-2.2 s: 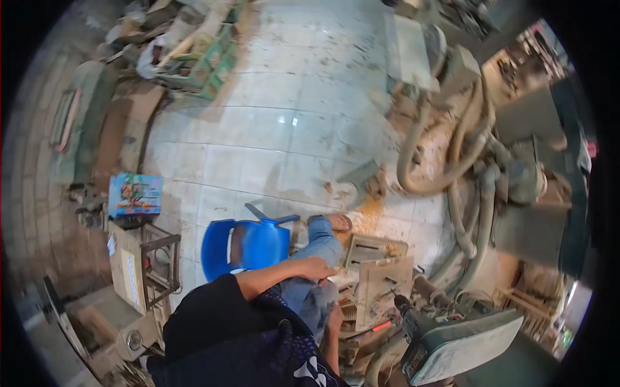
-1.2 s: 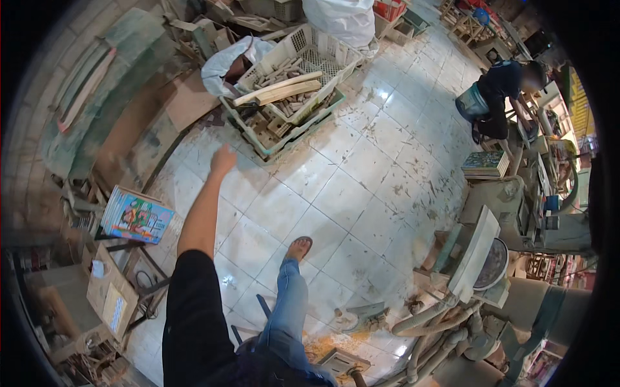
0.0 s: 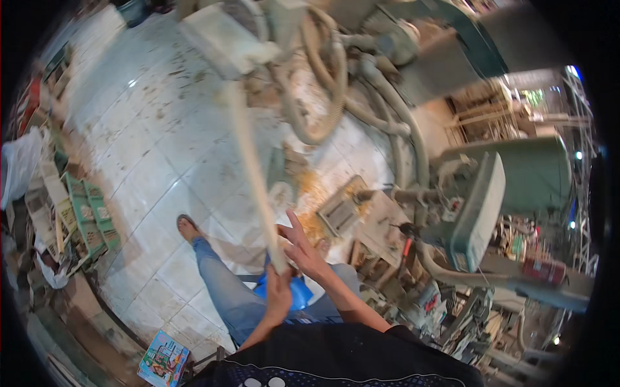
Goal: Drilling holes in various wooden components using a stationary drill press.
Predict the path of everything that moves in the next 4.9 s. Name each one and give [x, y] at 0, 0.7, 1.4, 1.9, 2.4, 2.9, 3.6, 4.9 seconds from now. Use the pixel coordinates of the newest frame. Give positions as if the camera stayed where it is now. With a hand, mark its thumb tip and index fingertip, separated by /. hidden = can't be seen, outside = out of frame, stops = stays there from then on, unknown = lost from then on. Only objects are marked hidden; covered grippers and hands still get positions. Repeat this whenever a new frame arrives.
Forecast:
long pale wooden stick: [255, 182] [369, 285] [362, 279] [351, 274] [349, 268] [354, 269] [354, 267] [350, 261]
drill press feed handle with black knobs: hidden hidden hidden [442, 267] [442, 267] [442, 267] hidden [455, 237]
left hand: [287, 270]/[287, 267] [321, 225]/[320, 223] [353, 242]/[356, 240] [368, 253]/[371, 242] [372, 243]/[374, 233] [372, 244]/[376, 227] [369, 244]/[366, 248] [369, 238]/[364, 247]
right hand: [283, 243]/[289, 213] [353, 295]/[355, 294] [355, 282]/[355, 279] [360, 269]/[352, 264] [341, 292]/[342, 279] [341, 289]/[345, 279] [336, 287]/[334, 282] [477, 230]/[475, 225]

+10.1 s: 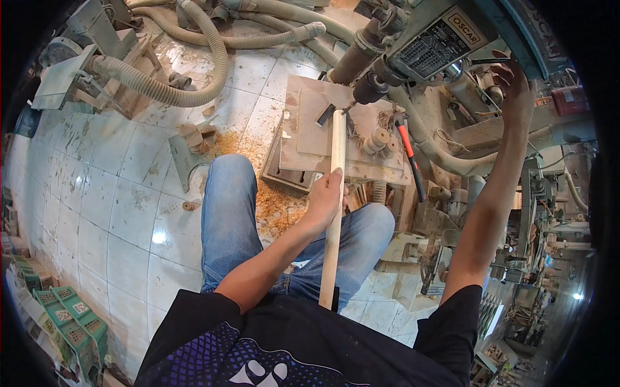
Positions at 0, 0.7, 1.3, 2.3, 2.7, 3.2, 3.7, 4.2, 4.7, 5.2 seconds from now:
drill press feed handle with black knobs: [487, 61] [488, 63] [489, 64] [492, 71] [495, 82] [493, 95] [486, 103] [483, 107] [479, 52] [474, 53]
right hand: [513, 63]/[501, 48] [516, 63]/[507, 55] [517, 64]/[507, 51] [531, 75]/[520, 77] [531, 89]/[519, 83] [529, 111]/[516, 103] [516, 130]/[506, 121] [512, 130]/[504, 122] [499, 43]/[497, 49] [494, 41]/[490, 46]

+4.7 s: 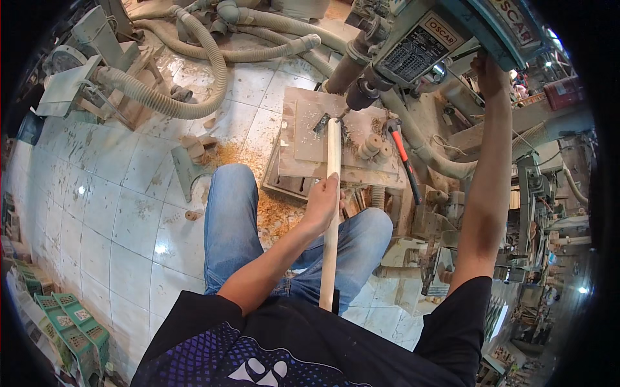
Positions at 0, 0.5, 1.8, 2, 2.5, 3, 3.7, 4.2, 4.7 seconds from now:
drill press feed handle with black knobs: [465, 53] [460, 55] [460, 54] [458, 54] [458, 53] [464, 63] [474, 75] [478, 71] [470, 69]
left hand: [334, 174]/[340, 190] [332, 184]/[337, 199] [330, 194]/[337, 208] [330, 190]/[338, 204] [332, 178]/[340, 196] [335, 179]/[340, 193] stops
right hand: [483, 43]/[482, 49] [479, 41]/[476, 46] [483, 46]/[480, 48] [481, 42]/[479, 49] [479, 39]/[477, 48] [487, 45]/[483, 49] [498, 49]/[492, 49] [498, 45]/[494, 50] [495, 45]/[490, 49]

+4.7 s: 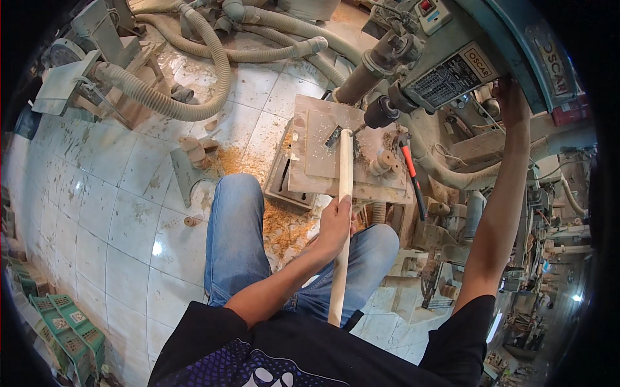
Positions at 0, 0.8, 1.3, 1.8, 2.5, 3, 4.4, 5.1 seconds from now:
long pale wooden stick: [344, 227] [342, 228] [342, 228] [348, 227] [302, 219] [217, 151] [260, 127] [264, 124]
drill press feed handle with black knobs: [485, 89] [487, 78] [485, 81] [492, 101] [473, 81] [455, 64] [448, 69] [449, 70]
left hand: [348, 196]/[352, 209] [345, 195]/[350, 208] [345, 195]/[350, 208] [350, 197]/[355, 210] [301, 198]/[303, 199] [223, 138]/[233, 122] [293, 145]/[297, 127] [301, 139]/[304, 122]
right hand: [512, 67]/[507, 71] [509, 65]/[505, 73] [508, 66]/[504, 72] [517, 73]/[510, 72] [496, 63]/[489, 67] [464, 55]/[456, 57] [472, 53]/[461, 49] [474, 53]/[464, 49]

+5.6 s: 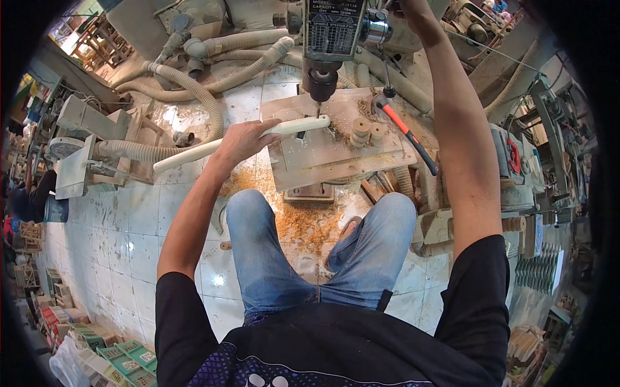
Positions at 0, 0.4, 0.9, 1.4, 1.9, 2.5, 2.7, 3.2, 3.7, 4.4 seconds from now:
drill press feed handle with black knobs: [389, 8] [394, 6] [401, 6] [397, 5] [396, 6] [397, 6] stops

